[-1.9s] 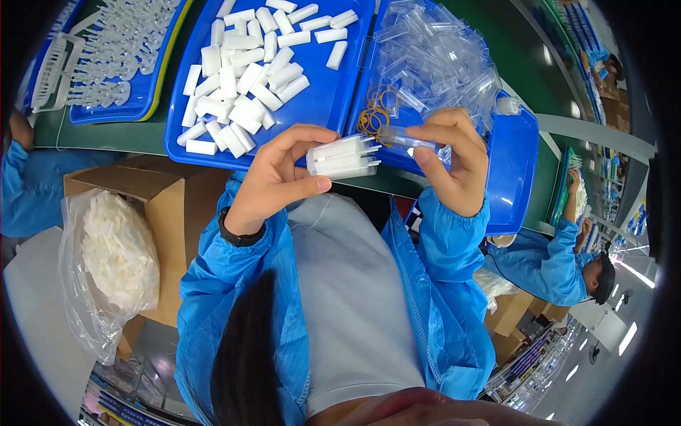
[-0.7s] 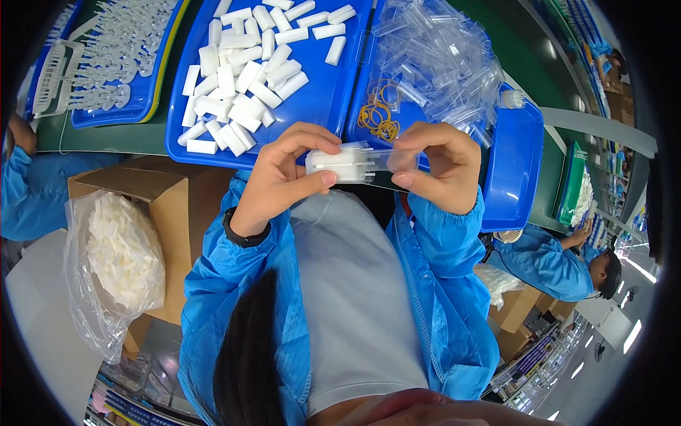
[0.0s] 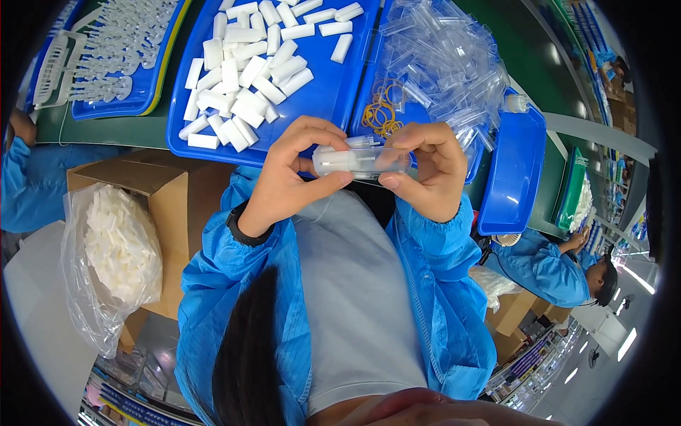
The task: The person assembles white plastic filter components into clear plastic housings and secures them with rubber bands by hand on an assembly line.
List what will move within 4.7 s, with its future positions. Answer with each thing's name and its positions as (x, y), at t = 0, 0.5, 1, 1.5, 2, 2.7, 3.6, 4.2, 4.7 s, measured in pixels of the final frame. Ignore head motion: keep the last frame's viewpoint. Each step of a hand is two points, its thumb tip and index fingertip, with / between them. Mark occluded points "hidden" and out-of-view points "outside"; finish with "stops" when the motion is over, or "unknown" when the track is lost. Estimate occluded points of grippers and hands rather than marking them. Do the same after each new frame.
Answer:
white filter assembly with clear housings: (343, 160) (341, 160) (344, 164) (347, 162) (343, 159) (339, 156) (350, 168) (352, 168) (297, 146)
clear plastic housings: (383, 160) (385, 158) (390, 159) (387, 160) (389, 149) (377, 148) (357, 155) hidden hidden
left hand: (348, 177)/(346, 149) (344, 172)/(347, 149) (344, 171)/(346, 155) (353, 167)/(351, 152) (353, 172)/(349, 150) (347, 165)/(345, 147) (308, 150)/(333, 138) (327, 169)/(345, 136) (319, 174)/(328, 124)
right hand: (377, 183)/(398, 140) (385, 175)/(403, 139) (391, 175)/(406, 148) (387, 172)/(405, 146) (387, 168)/(401, 143) (382, 169)/(394, 147) (374, 174)/(381, 148) (397, 148)/(389, 131) (375, 134)/(379, 124)

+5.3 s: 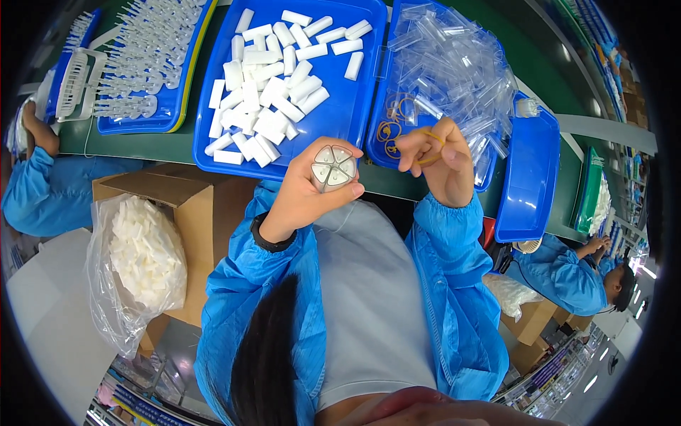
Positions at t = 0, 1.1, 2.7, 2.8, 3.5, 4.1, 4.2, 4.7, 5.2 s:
white filter assembly with clear housings: (334, 168) (310, 157) (341, 170) (342, 171) (361, 194) (553, 144) (543, 134) (525, 109) (536, 115)
yellow rubber band: (428, 147) (363, 179) (343, 192) (343, 193) hidden hidden hidden hidden hidden
left hand: (362, 190)/(357, 155) (337, 191)/(348, 115) (372, 199)/(359, 149) (373, 200)/(361, 152) (369, 216)/(381, 174) (336, 179)/(333, 129) (336, 177)/(335, 130) (317, 167)/(318, 131) (160, 114)/(135, 117)
right hand: (441, 144)/(433, 144) (379, 220)/(396, 207) (354, 192)/(349, 157) (354, 191)/(349, 157) (359, 224)/(354, 170) (553, 142)/(562, 137) (542, 133)/(552, 126) (523, 129)/(541, 115) (501, 160)/(519, 134)

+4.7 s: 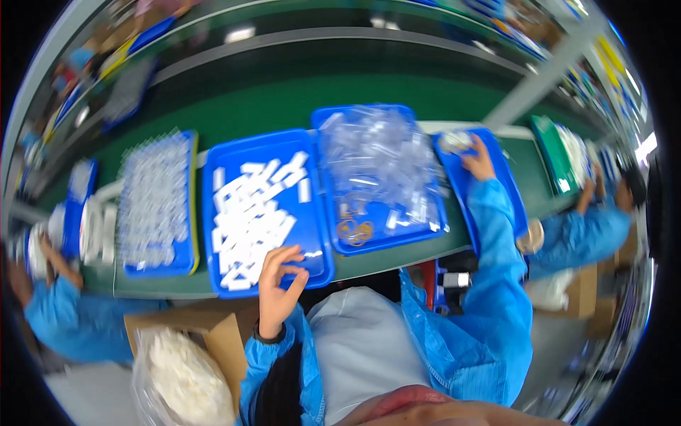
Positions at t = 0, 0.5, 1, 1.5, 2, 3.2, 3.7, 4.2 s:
clear pronged filter holder: hidden hidden hidden (200, 252) (276, 246) (311, 261) (275, 259) (279, 257)
white filter piece: hidden (285, 227) (285, 227) (299, 234) (324, 236) (304, 261) (280, 262) (283, 261)
left hand: (305, 271)/(297, 246) (180, 256)/(160, 258) (181, 247)/(163, 257) (211, 261)/(192, 242) (275, 260)/(262, 236) (306, 270)/(300, 251) (272, 272)/(262, 246) (267, 267)/(261, 246)
right hand: (466, 159)/(474, 136) (443, 201)/(443, 174) (325, 238)/(307, 227) (309, 233)/(303, 225) (333, 244)/(333, 234) (335, 264)/(316, 262) (304, 227)/(289, 219) (318, 231)/(317, 222)

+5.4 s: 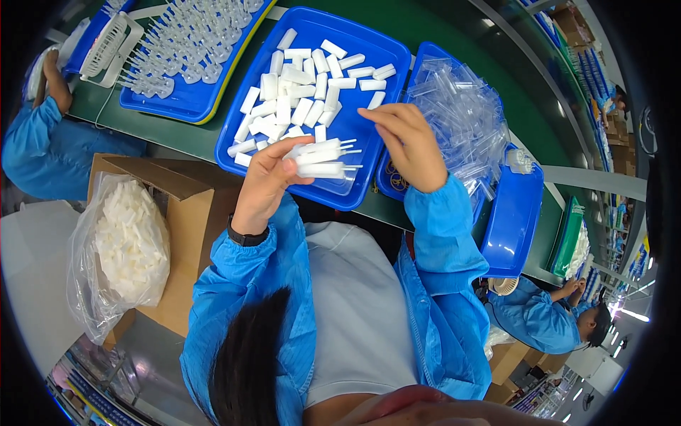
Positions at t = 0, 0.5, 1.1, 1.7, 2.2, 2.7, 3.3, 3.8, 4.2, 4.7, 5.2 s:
clear pronged filter holder: (314, 160) (296, 151) (315, 152) (322, 158) (334, 174) (335, 185) (331, 167) (325, 156) (331, 157) (336, 161) (339, 165)
white filter piece: (321, 170) (299, 159) (325, 161) (330, 170) (343, 184) (342, 198) hidden hidden hidden hidden hidden
white filter piece: (317, 152) (297, 146) hidden hidden hidden hidden hidden hidden hidden hidden hidden
white filter piece: hidden hidden (371, 137) (360, 155) (346, 159) (339, 177) (333, 158) hidden hidden hidden hidden
white filter piece: (376, 101) (376, 101) (376, 101) (376, 101) (376, 101) (376, 101) (367, 107) (381, 117) (383, 140) (367, 156) (363, 162)
left hand: (294, 162)/(309, 138) (269, 147)/(282, 125) (299, 162)/(298, 132) (308, 169)/(306, 140) (320, 179)/(321, 149) (321, 188)/(327, 159) (314, 176)/(322, 146) (308, 161)/(315, 135) (314, 167)/(313, 139) (320, 174)/(316, 146) (323, 179)/(321, 150)
right hand: (376, 134)/(362, 119) (345, 146)/(335, 135) (390, 147)/(384, 134) (381, 161)/(369, 148) (363, 171)/(349, 158) (364, 183)/(346, 170) (376, 112)/(373, 99) (385, 129)/(389, 115) (402, 149)/(397, 137) (395, 165)/(380, 151) (389, 176)/(372, 162)

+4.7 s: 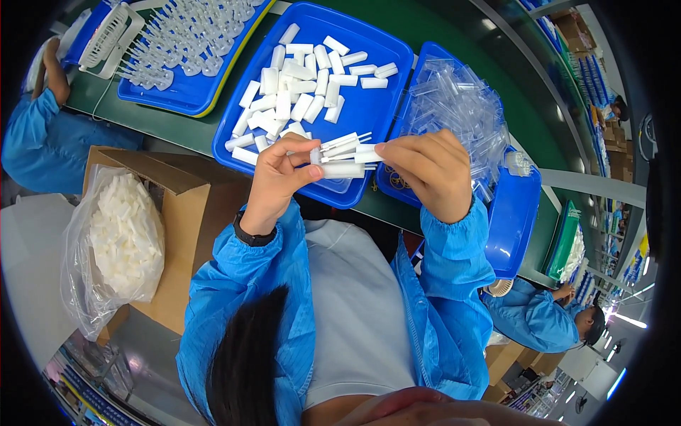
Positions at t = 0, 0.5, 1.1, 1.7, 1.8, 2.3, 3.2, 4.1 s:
clear pronged filter holder: (336, 158) (339, 162) (343, 173) (342, 168) (342, 168) (342, 159) (342, 163) (348, 177)
white filter piece: (369, 153) (366, 159) (346, 163) hidden hidden hidden hidden hidden
white filter piece: (334, 109) (334, 109) (334, 109) (354, 119) (365, 125) (393, 135) (382, 156) (348, 164)
left hand: (320, 171)/(316, 142) (323, 176)/(321, 146) (328, 183)/(333, 149) (326, 181)/(336, 144) (323, 179)/(333, 143) (322, 166)/(326, 135) (322, 168)/(327, 142) (333, 180)/(340, 152)
right hand: (397, 164)/(382, 149) (390, 174)/(373, 159) (365, 123)/(351, 113) (357, 126)/(360, 116) (362, 132)/(369, 123) (403, 148)/(399, 133) (401, 172)/(385, 158) (377, 184)/(359, 167)

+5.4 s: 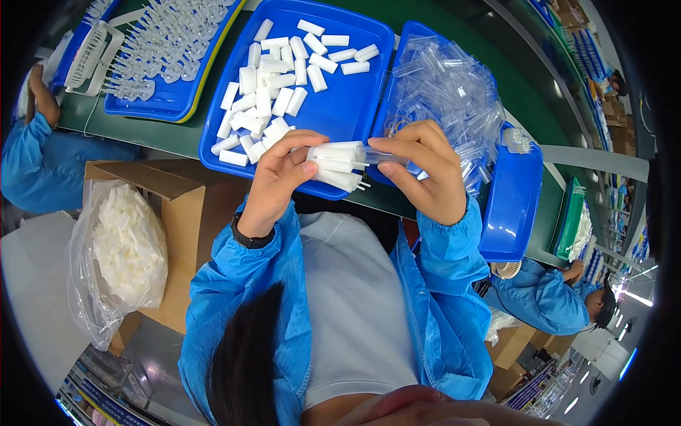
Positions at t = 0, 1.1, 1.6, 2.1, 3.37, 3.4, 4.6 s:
clear pronged filter holder: (334, 164) (335, 161) (337, 163) (335, 164) (333, 170) (333, 170) (343, 180)
clear plastic housings: (383, 157) (370, 154) (380, 159) (371, 160) (367, 165) (367, 165) (351, 169)
left hand: (314, 165)/(318, 136) (334, 174)/(332, 149) (337, 177)/(335, 152) (337, 171)/(338, 152) (339, 170)/(340, 154) (338, 171)/(340, 154) (307, 151)/(335, 147)
right hand: (385, 167)/(379, 144) (371, 177)/(370, 150) (368, 173)/(378, 140) (370, 173)/(385, 148) (382, 180)/(379, 158) (384, 179)/(380, 158) (369, 186)/(364, 162)

